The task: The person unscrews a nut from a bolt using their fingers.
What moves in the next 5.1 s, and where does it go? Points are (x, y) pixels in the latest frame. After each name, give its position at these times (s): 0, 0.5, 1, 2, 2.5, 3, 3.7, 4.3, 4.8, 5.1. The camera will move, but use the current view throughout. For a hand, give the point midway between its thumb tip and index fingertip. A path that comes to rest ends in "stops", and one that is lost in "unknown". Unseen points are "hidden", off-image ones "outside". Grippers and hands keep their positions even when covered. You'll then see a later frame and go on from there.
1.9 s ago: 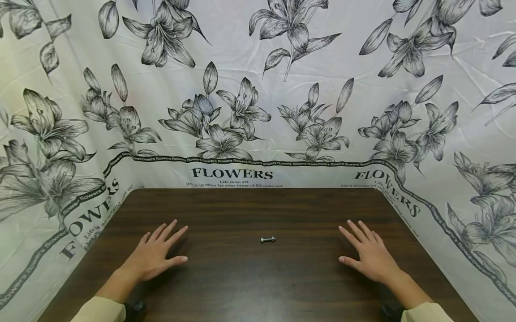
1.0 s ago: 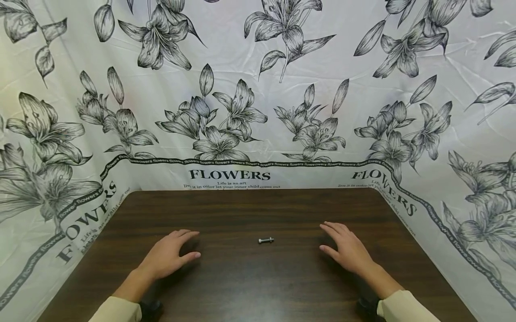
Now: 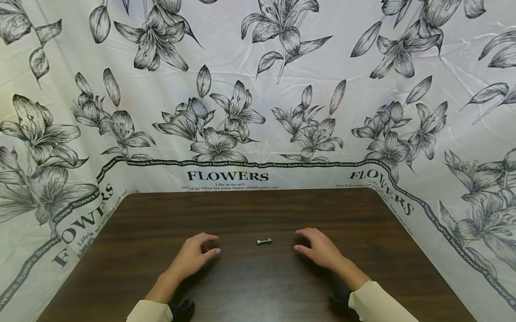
silver metal bolt: (264, 241) (264, 241) (264, 241) (264, 242) (264, 243) (263, 239) (265, 227) (265, 221) (268, 224) (272, 228)
small silver nut: (269, 241) (269, 241) (269, 241) (270, 242) (270, 242) (268, 239) (271, 226) (272, 220) (274, 223) (278, 228)
left hand: (213, 247) (224, 246) (234, 243) (253, 242) (254, 244) (252, 240) (254, 228) (256, 224) (259, 226) (263, 230)
right hand: (290, 242) (279, 241) (273, 240) (266, 242) (266, 243) (264, 241) (268, 228) (269, 222) (272, 226) (276, 230)

